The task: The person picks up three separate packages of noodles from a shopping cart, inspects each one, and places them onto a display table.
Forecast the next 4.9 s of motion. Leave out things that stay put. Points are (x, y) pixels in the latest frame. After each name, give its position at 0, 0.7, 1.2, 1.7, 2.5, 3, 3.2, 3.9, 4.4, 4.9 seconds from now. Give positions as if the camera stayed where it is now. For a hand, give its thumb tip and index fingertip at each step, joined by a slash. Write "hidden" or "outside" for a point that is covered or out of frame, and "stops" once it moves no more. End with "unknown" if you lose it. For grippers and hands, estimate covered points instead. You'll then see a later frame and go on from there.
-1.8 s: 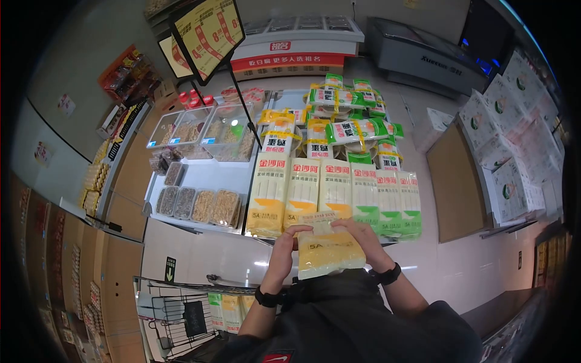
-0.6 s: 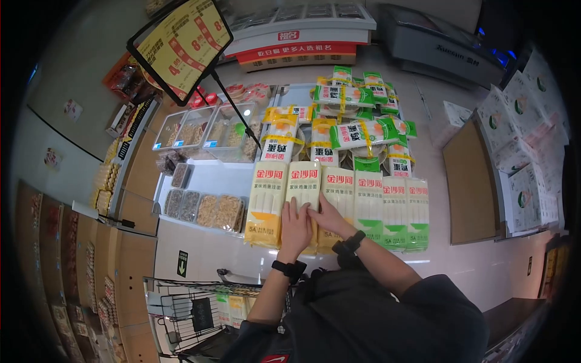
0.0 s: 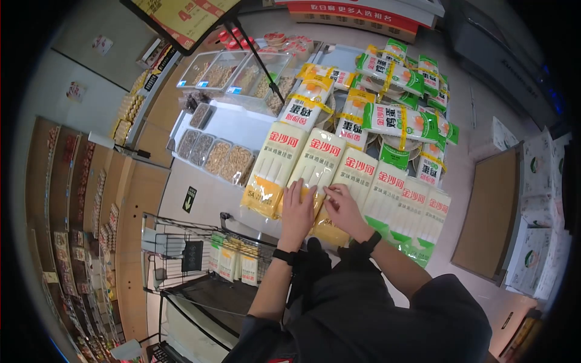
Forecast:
yellow and white noodle package: (311, 174) (319, 156) stops
yellow and white noodle package: (248, 265) (248, 265) (248, 265) (248, 265) (248, 265) (246, 267) (247, 266) (238, 277) (226, 305) (253, 336)
left hand: (311, 200)/(314, 187) (282, 300)/(275, 291) (251, 339)/(244, 332) (229, 335)/(228, 329) (237, 285)/(240, 285) (242, 279)/(245, 286) (244, 277)/(248, 283) (227, 282)/(229, 282) (212, 319)/(215, 312) (230, 338)/(235, 330)
right hand: (326, 205)/(326, 190) (277, 287)/(272, 285) (261, 338)/(256, 332) (238, 318)/(239, 313) (246, 265)/(249, 263) (245, 257)/(255, 258) (243, 257)/(251, 258) (240, 275)/(245, 275) (233, 305)/(234, 298) (288, 342)/(274, 333)

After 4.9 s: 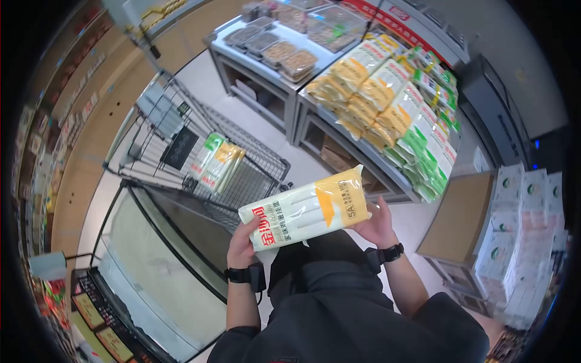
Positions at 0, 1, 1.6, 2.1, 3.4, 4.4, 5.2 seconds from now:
yellow and white noodle package: (306, 210) (444, 175) (430, 130) (429, 114) (417, 108) (416, 113) (433, 150)
left hand: (258, 217)/(264, 208) (435, 165)/(431, 161) (429, 130)/(424, 124) (425, 111)/(418, 105) (407, 94)/(420, 116) (399, 109)/(408, 118) (422, 144)/(431, 136)
right hand: (380, 196)/(351, 194) (475, 211)/(450, 192) (441, 158)/(425, 157) (435, 150)/(440, 137) (425, 143)/(425, 127) (420, 140)/(417, 126) (418, 155)/(421, 139)

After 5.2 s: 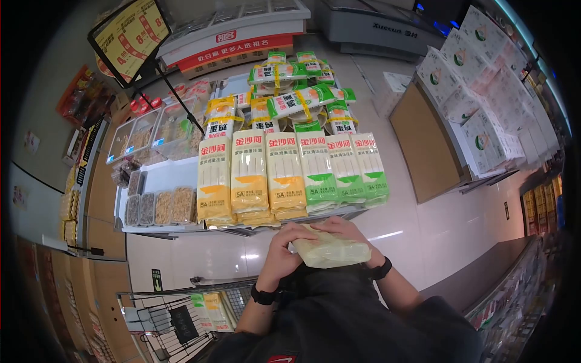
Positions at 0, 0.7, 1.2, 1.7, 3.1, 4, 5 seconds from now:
yellow and white noodle package: (329, 249) (308, 227) (299, 215) (312, 233) (280, 170) (223, 171) (223, 171)
left hand: (314, 250)/(315, 237) (286, 225)/(268, 201) (276, 223)/(301, 232) (295, 238)/(294, 221) (299, 190)/(287, 168) (306, 263)/(290, 254) outside
right hand: (324, 247)/(313, 225) (325, 235)/(326, 202) (346, 212)/(325, 209) (331, 235)/(322, 218) (294, 167)/(288, 162) (292, 236)/(286, 230) outside

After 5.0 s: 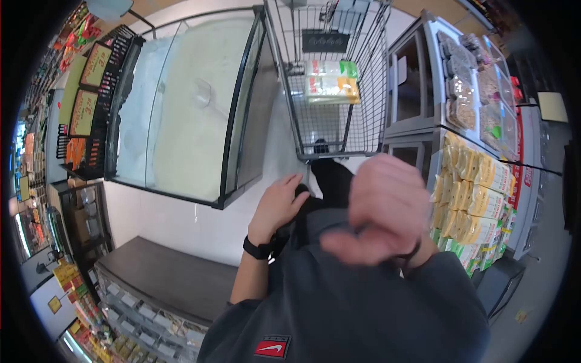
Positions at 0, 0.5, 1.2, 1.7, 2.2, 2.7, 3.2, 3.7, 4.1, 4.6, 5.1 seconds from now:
yellow and white noodle package: (331, 88) (331, 88) (331, 88) (331, 88) (331, 88) (331, 88) (332, 88) (332, 119) (349, 131) (334, 186) (365, 220)
left hand: (307, 194)/(300, 174) (335, 117)/(327, 106) (344, 99)/(335, 91) (345, 101)/(337, 93) (328, 86)/(320, 86) (319, 96)/(308, 97) (322, 85)/(314, 89) (311, 113)/(300, 120) (323, 105)/(312, 112) (310, 159)/(308, 164) (352, 212)/(354, 200)
right hand: (321, 230)/(366, 217) (435, 40)/(430, 51) (412, 20)/(417, 23) (396, 27)/(397, 30) (343, 109)/(346, 112) (350, 92)/(355, 96) (348, 88)/(355, 89) (355, 109)/(354, 113) (378, 142)/(375, 134) (367, 201)/(365, 190) (396, 243)/(394, 230)

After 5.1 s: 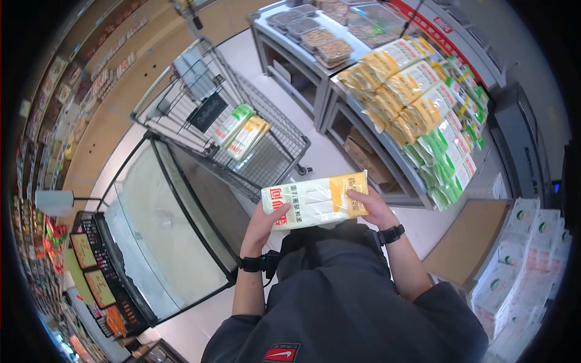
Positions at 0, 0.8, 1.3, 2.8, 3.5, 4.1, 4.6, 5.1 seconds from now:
yellow and white noodle package: (316, 201) (448, 195) (441, 147) (427, 83) (439, 97) (422, 85) (431, 92) (431, 87)
left hand: (288, 206)/(287, 197) (430, 179)/(424, 175) (422, 125)/(418, 125) (415, 76)/(415, 76) (425, 91)/(421, 78) (424, 99)/(414, 85) (424, 102)/(429, 86) (424, 91)/(423, 86)
right hand: (351, 192)/(344, 185) (461, 204)/(455, 198) (456, 166)/(450, 160) (444, 127)/(438, 119) (424, 122)/(422, 114) (419, 109)/(424, 103) stops

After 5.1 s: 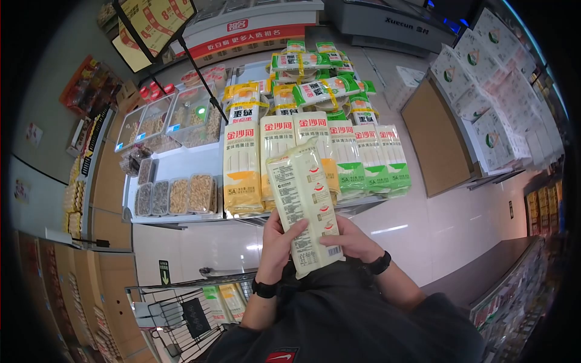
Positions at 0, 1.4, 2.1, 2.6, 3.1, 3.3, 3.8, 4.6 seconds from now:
yellow and white noodle package: (305, 208) (303, 213) (304, 214) (316, 234) (306, 220) (320, 228) (314, 229) (281, 197)
left hand: (305, 222)/(297, 205) (301, 227)/(301, 212) (309, 234)/(300, 213) (307, 235)/(309, 222) (297, 227)/(278, 197) (289, 221)/(290, 203) (267, 214)/(290, 211) (281, 220)/(275, 204)
right hand: (323, 240)/(312, 217) (335, 233)/(325, 220) (330, 231)/(322, 210) (333, 234)/(324, 216) (329, 226)/(323, 200) (338, 212)/(324, 200) (342, 210)/(323, 207) (301, 215)/(295, 209)

